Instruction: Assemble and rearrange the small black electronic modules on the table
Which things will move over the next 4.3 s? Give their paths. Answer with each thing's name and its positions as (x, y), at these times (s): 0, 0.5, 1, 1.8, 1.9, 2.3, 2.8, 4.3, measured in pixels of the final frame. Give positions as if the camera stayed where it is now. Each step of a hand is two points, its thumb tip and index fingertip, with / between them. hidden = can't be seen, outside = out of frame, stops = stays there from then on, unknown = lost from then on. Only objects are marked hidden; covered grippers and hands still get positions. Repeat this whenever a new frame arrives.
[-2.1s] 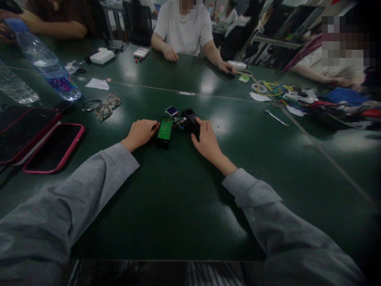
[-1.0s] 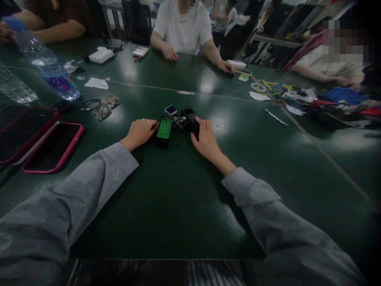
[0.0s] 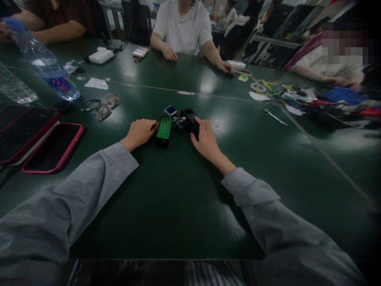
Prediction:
left hand: (158, 125)/(154, 129) (157, 125)/(154, 129) (157, 125)/(154, 130) (157, 125)/(154, 130) (158, 125)/(154, 130) (158, 125)/(155, 130) (158, 126)/(155, 129) (161, 119)/(162, 117)

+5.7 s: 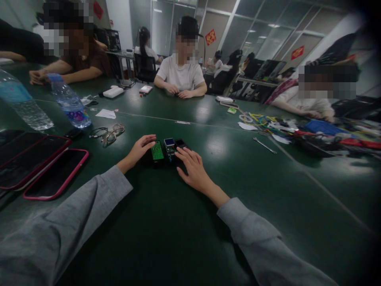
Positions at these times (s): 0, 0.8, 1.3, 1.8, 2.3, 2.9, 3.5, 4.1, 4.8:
black plastic module casing: (180, 147) (183, 148) (187, 151) (187, 152) (189, 151) (187, 152) (187, 154) (191, 154) (250, 177)
right hand: (180, 168)/(175, 154) (188, 159)/(186, 148) (190, 160)/(190, 149) (190, 160)/(190, 150) (194, 156)/(194, 148) (189, 160)/(190, 149) (200, 151)/(195, 150) (198, 152)/(199, 148) unknown

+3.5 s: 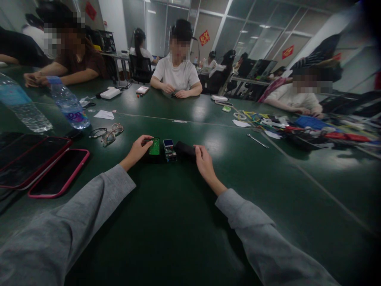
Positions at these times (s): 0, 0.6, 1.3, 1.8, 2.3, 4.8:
black plastic module casing: (185, 149) (188, 149) (244, 168) (303, 189) (303, 189) (264, 165)

